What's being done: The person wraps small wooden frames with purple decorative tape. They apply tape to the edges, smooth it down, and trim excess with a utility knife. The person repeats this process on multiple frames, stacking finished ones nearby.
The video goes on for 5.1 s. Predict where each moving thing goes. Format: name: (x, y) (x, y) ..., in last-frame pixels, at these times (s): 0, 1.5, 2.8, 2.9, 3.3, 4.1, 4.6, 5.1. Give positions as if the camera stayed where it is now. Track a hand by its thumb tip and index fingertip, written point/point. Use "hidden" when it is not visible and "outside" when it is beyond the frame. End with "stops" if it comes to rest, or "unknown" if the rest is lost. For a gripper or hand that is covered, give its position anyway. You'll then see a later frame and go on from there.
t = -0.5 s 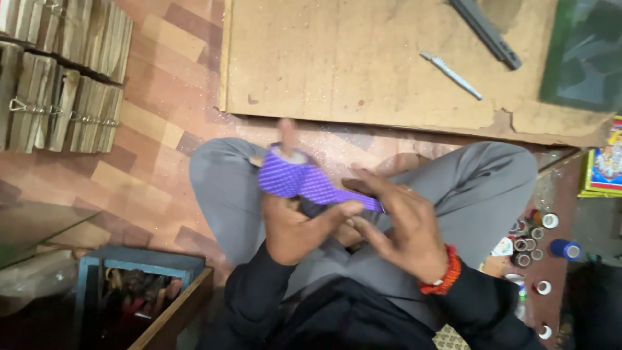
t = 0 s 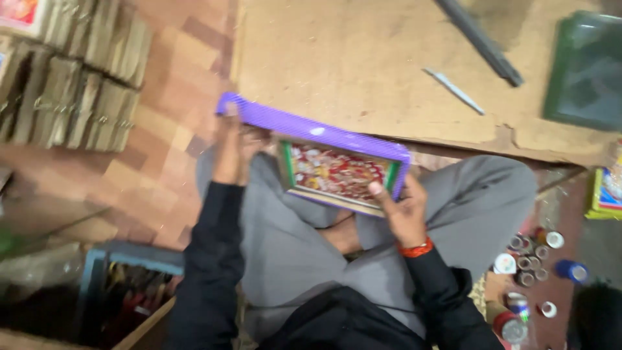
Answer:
purple dotted tape roll: (231, 106) (257, 115) (237, 150) (232, 151) (237, 153) (249, 161) (253, 126) (269, 102)
small wooden frame with red deity picture: (340, 173) (344, 171) (341, 190) (342, 187) (336, 188) (343, 196) (357, 188) (357, 183)
left hand: (234, 104)/(251, 99) (299, 121)/(249, 89) (288, 152)/(227, 122) (287, 155)/(228, 124) (288, 157)/(235, 128) (290, 177)/(249, 138) (317, 165)/(281, 120) (287, 104)/(285, 85)
right hand: (373, 184)/(379, 173) (408, 172)/(391, 130) (311, 187)/(297, 149) (312, 193)/(301, 154) (397, 222)/(400, 186) (324, 195)/(312, 167) (389, 218)/(406, 204) (378, 192)/(383, 177)

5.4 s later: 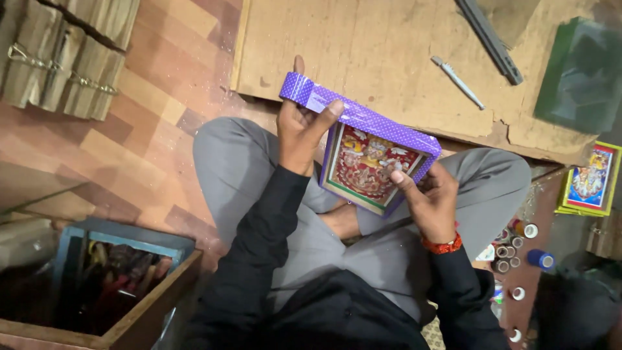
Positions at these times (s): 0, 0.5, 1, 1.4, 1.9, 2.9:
purple dotted tape roll: (296, 88) (324, 94) (346, 105) (349, 108) (336, 105) (297, 118)
small wooden frame with red deity picture: (374, 165) (384, 172) (396, 184) (398, 185) (390, 185) (365, 158)
left hand: (337, 104)/(298, 61) (362, 112)/(320, 60) (381, 122)/(347, 70) (393, 125)/(350, 73) (369, 115)/(336, 71) (334, 126)/(295, 92)
right hand: (396, 173)/(401, 162) (408, 182)/(413, 171) (469, 165)/(460, 158) (458, 200)/(453, 156) (376, 139)/(389, 127) (344, 163)/(343, 128)

